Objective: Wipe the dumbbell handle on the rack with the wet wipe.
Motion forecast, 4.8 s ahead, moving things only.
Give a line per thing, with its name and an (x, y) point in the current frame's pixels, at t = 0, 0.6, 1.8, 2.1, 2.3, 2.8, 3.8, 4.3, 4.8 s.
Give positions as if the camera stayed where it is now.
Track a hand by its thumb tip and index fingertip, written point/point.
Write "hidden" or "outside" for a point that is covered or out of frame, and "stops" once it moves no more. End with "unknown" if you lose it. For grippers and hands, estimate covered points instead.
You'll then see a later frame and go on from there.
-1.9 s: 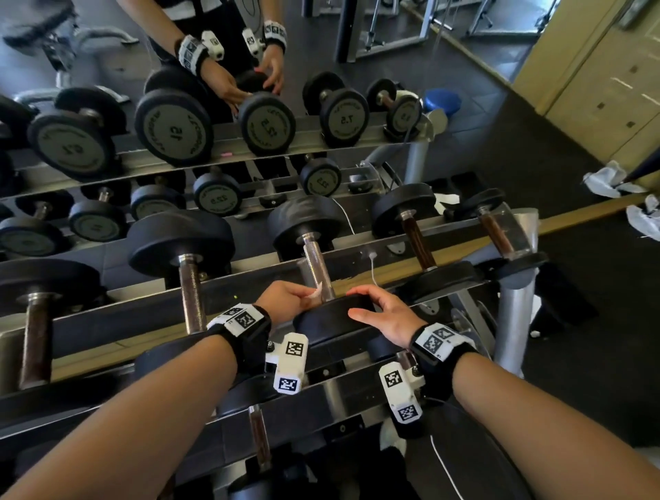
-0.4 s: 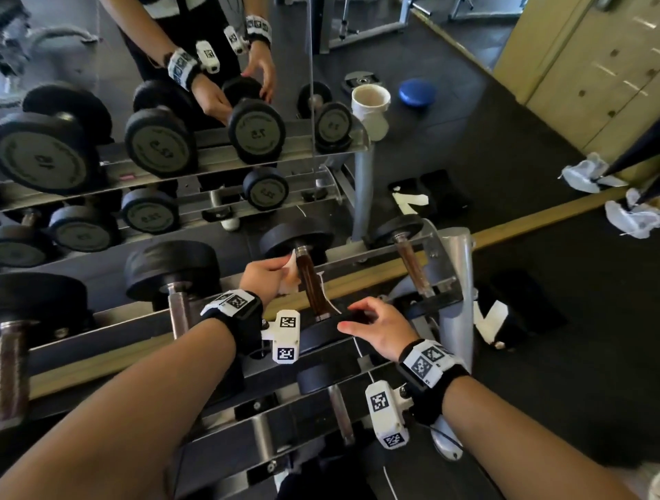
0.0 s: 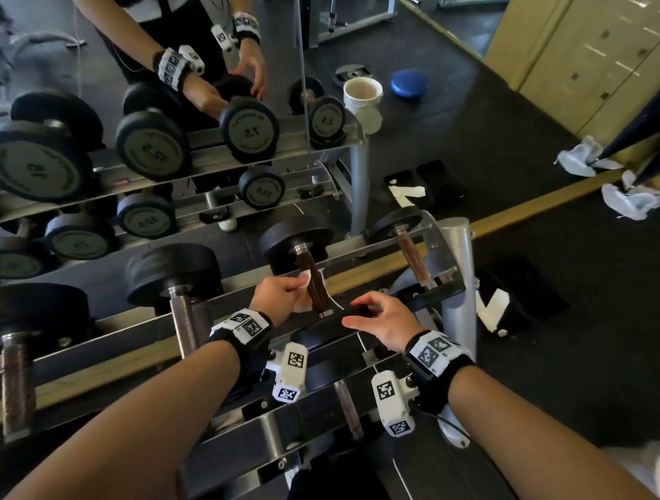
white wet wipe with rust stains: (303, 283) (305, 276) (316, 302) (285, 272) (332, 247) (326, 277) (327, 282) (327, 285) (315, 278)
left hand: (307, 286)/(313, 280) (307, 285)/(315, 279) (315, 309)/(325, 308) (280, 266)/(294, 259) (316, 249)/(335, 243) (312, 311)/(340, 302) (319, 308)/(345, 306) (314, 299)/(341, 291) (300, 299)/(327, 281)

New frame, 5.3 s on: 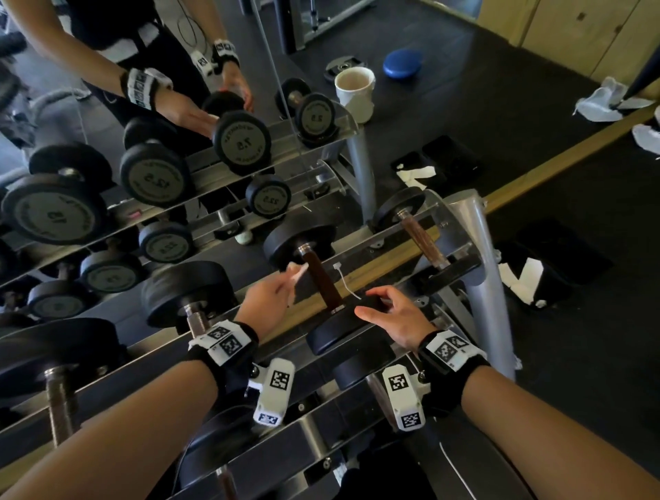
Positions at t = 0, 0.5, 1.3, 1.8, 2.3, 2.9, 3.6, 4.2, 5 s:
white wet wipe with rust stains: (297, 274) (318, 288) (317, 293) (306, 276) (299, 281) (312, 301) (339, 269) (318, 250) (328, 265)
left hand: (290, 280)/(303, 276) (318, 294)/(328, 284) (318, 292)/(332, 295) (307, 270)/(323, 278) (294, 275)/(304, 271) (301, 302)/(316, 289) (329, 271)/(343, 256) (324, 280)/(344, 272) (326, 273)/(339, 254)

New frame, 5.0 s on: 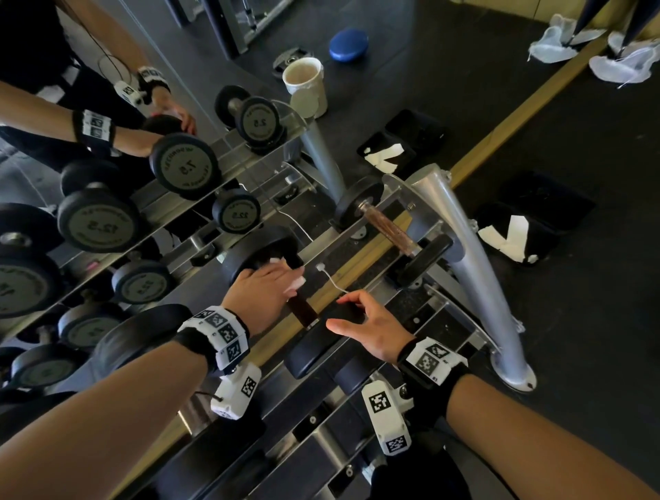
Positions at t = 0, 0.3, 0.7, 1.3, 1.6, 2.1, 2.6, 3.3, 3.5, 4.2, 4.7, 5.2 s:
white wet wipe with rust stains: (293, 279) (292, 281) (299, 288) (285, 277) (296, 301) (297, 312) (244, 303) (270, 294) (297, 275) (390, 223) (390, 233) (396, 231)
left hand: (292, 289)/(302, 265) (283, 290)/(306, 275) (292, 291)/(306, 279) (273, 297)/(289, 273) (284, 317)/(311, 301) (291, 325)/(303, 313) (215, 304)/(235, 293) (237, 295)/(235, 260) (277, 297)/(273, 252) (353, 204)/(369, 211) (367, 243)/(333, 208) (394, 230)/(388, 235)
right hand: (329, 324)/(339, 305) (331, 323)/(340, 305) (329, 323)/(339, 304) (328, 324)/(337, 303) (328, 324)/(338, 305) (326, 325)/(336, 305) (315, 317)/(322, 299) (294, 289)/(298, 278) (321, 256)/(321, 250) (420, 208)/(420, 208) (400, 193)/(404, 221) (398, 199)/(418, 205)

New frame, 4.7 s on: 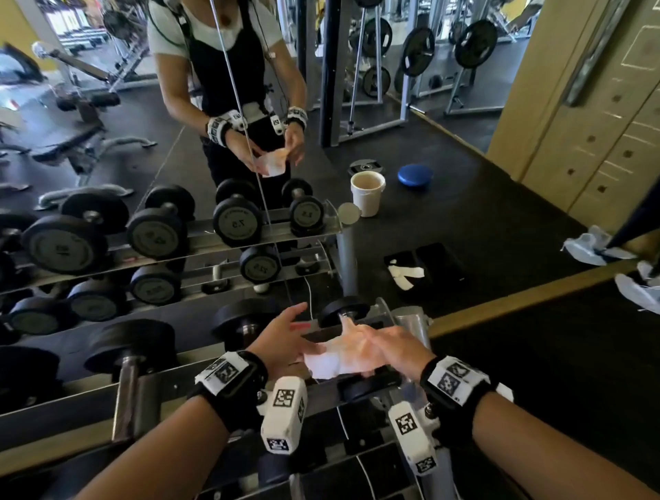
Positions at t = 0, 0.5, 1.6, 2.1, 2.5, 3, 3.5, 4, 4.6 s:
white wet wipe with rust stains: (342, 352) (344, 353) (355, 340) (336, 339) (348, 344) (344, 333) (353, 360) (356, 351) (356, 366)
left hand: (320, 352)/(312, 312) (342, 352)/(337, 353) (353, 334)/(351, 328) (334, 333)/(337, 325) (353, 337)/(356, 338) (342, 330)/(345, 319) (353, 356)/(363, 356) (355, 354)/(362, 347) (357, 364)/(367, 363)
right hand: (361, 326)/(358, 348) (355, 330)/(370, 342) (381, 343)/(384, 338) (382, 376)/(382, 359) (383, 377)/(384, 368) stops

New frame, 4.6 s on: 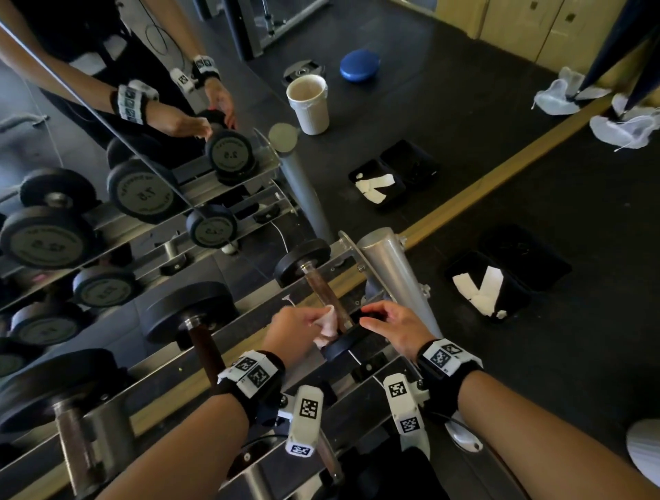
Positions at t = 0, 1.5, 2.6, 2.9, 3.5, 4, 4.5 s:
white wet wipe with rust stains: (326, 325) (327, 281) (343, 311) (331, 288) (341, 310) (340, 309) (330, 310)
left hand: (327, 322)/(337, 317) (323, 285)/(338, 278) (314, 332)/(358, 307) (318, 321)/(349, 292) (319, 333)/(356, 305) (341, 337)/(353, 306) (329, 330)/(343, 305)

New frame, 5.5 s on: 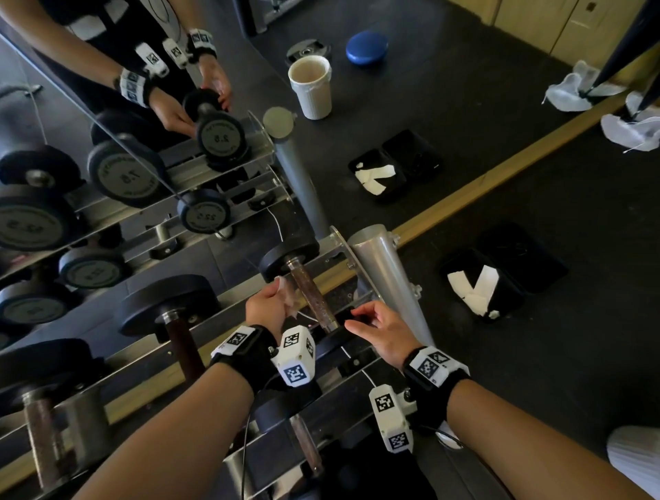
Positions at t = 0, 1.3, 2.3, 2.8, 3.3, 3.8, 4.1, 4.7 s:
white wet wipe with rust stains: (287, 296) (307, 329) (294, 338) (264, 474) (297, 498) (287, 447) (289, 447) (302, 470)
left hand: (284, 286)/(286, 284) (300, 323)/(316, 321) (288, 338)/(298, 328) (252, 491)/(249, 461) outside/(283, 494) (301, 495)/(289, 484) outside/(293, 479) outside/(287, 483)
right hand: (345, 326)/(352, 316) (345, 326)/(351, 315) (347, 325)/(352, 317) (273, 475)/(275, 437) (297, 494)/(296, 480) (284, 454)/(287, 446) (291, 446)/(288, 448) (318, 470)/(307, 482)

